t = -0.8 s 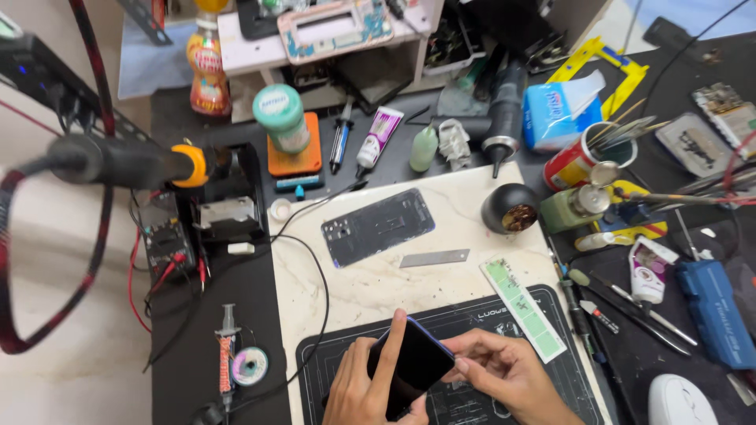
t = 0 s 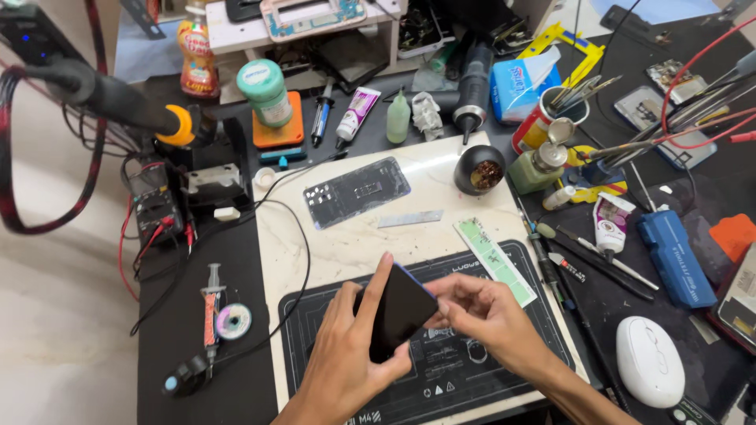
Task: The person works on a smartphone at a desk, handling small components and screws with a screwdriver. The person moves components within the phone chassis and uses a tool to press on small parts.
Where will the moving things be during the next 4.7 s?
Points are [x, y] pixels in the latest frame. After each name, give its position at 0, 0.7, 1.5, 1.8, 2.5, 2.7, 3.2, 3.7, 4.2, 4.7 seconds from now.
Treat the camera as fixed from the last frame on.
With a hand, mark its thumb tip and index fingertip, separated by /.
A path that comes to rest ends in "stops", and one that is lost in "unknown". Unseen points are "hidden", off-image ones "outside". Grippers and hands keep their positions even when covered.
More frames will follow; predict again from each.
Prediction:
smartphone with black screen and blue frame: [393, 313] [401, 290] [378, 304] [383, 300] [383, 278] [388, 286] [403, 302] [415, 315] [425, 324] [376, 292]
left hand: [403, 352]/[385, 256] [410, 328]/[415, 240] [396, 318]/[420, 281] [400, 320]/[432, 277] [384, 279]/[344, 233] [392, 288]/[350, 240] [408, 301]/[363, 247] [423, 314]/[380, 256] [441, 333]/[393, 260] [369, 310]/[377, 230]
right hand: [443, 306]/[421, 296] [451, 271]/[447, 275] [445, 314]/[436, 308] [449, 322]/[433, 307] [423, 329]/[416, 315] [425, 322]/[426, 321] [431, 312]/[430, 306] [442, 297]/[443, 303] [452, 274]/[441, 253] [423, 342]/[415, 287]

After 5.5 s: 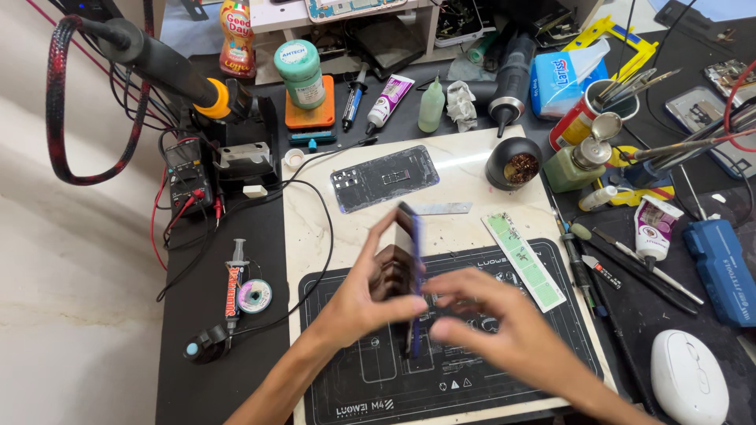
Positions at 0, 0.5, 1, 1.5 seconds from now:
smartphone with black screen and blue frame: [403, 279] [417, 287] [421, 283] [423, 293]
left hand: [421, 306]/[400, 205] [431, 326]/[407, 214] [418, 326]/[409, 220] [414, 338]/[426, 241]
right hand: [435, 333]/[423, 290] [472, 267]/[453, 247] [472, 272]/[455, 266] [481, 297]/[448, 252]

